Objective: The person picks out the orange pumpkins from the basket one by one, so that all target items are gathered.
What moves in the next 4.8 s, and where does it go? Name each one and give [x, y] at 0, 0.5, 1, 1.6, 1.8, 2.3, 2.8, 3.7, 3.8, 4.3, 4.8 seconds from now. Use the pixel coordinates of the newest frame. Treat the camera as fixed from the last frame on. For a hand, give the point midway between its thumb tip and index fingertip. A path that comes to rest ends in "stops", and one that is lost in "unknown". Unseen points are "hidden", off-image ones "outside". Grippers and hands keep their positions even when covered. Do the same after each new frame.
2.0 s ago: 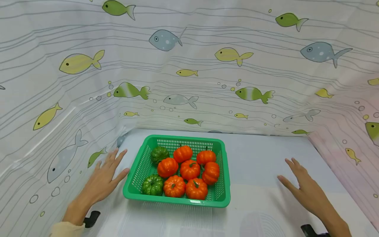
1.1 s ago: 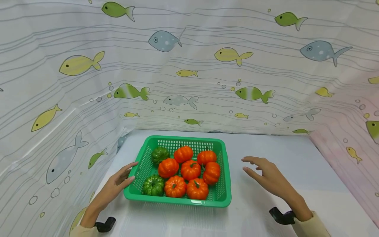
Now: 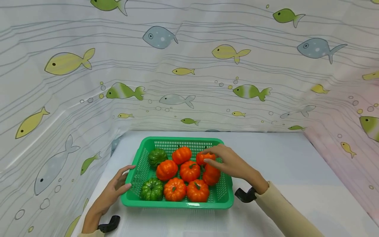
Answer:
orange pumpkin: [167, 170] [167, 170] [167, 170] [165, 171] [163, 169] [161, 168] [162, 169] [173, 160] [176, 159] [192, 153] [213, 149]
right hand: [198, 159] [181, 161] [160, 164] [159, 171] [159, 171] [156, 172] [155, 170] [166, 159] [169, 157] [186, 153] [209, 148]

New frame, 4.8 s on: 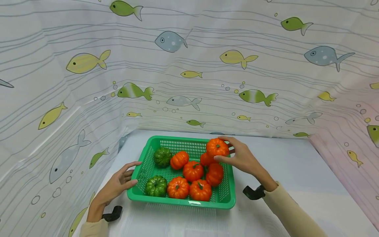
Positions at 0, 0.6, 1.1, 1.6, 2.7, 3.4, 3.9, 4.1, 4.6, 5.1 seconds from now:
orange pumpkin: [217, 149] [240, 148] [250, 152] [250, 153] stops
right hand: [213, 148] [237, 147] [247, 150] [247, 152] [249, 144] [226, 136] [209, 138] [203, 141] [188, 148] [174, 155]

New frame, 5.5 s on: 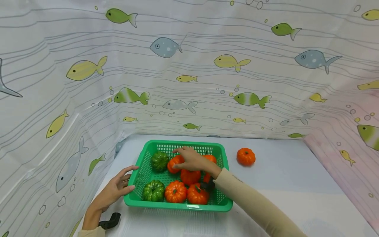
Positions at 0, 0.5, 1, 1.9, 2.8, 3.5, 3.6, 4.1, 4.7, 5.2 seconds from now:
orange pumpkin: [176, 165] [175, 165] [175, 163] [179, 154] [200, 150] [217, 150] [219, 150] [232, 154] [253, 161] [264, 163]
right hand: [169, 160] [167, 164] [167, 161] [172, 154] [195, 149] [214, 149] [216, 149] [230, 153] [250, 158] [263, 161]

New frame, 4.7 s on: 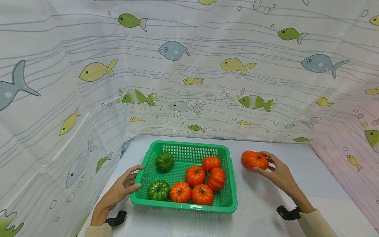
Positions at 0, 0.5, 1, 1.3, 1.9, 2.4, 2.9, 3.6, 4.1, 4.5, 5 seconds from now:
orange pumpkin: [258, 163] [269, 165] [274, 165] [271, 163] stops
right hand: [255, 161] [268, 163] [272, 163] [270, 161] [268, 160] [265, 151] [245, 146] [215, 155] [198, 162] [185, 171] [174, 184]

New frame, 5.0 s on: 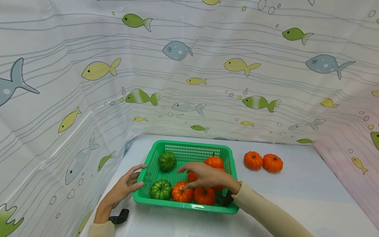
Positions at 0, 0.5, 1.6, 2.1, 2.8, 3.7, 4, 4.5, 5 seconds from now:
orange pumpkin: [182, 192] [182, 192] [181, 192] [185, 183] [198, 172] [217, 162] [226, 160] [242, 162] [258, 168]
right hand: [177, 183] [176, 194] [175, 197] [178, 186] [191, 172] [212, 161] [222, 160] [239, 161] [255, 166]

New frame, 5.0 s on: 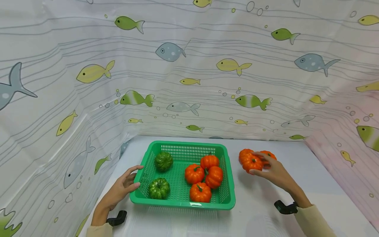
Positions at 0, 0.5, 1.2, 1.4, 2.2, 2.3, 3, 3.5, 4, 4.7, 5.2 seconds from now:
orange pumpkin: [252, 165] [269, 170] [287, 170] [290, 168] [287, 162] stops
right hand: [249, 162] [266, 169] [285, 168] [288, 165] [285, 159] [285, 160] [283, 150] [261, 143] [234, 143] [200, 153] [189, 165]

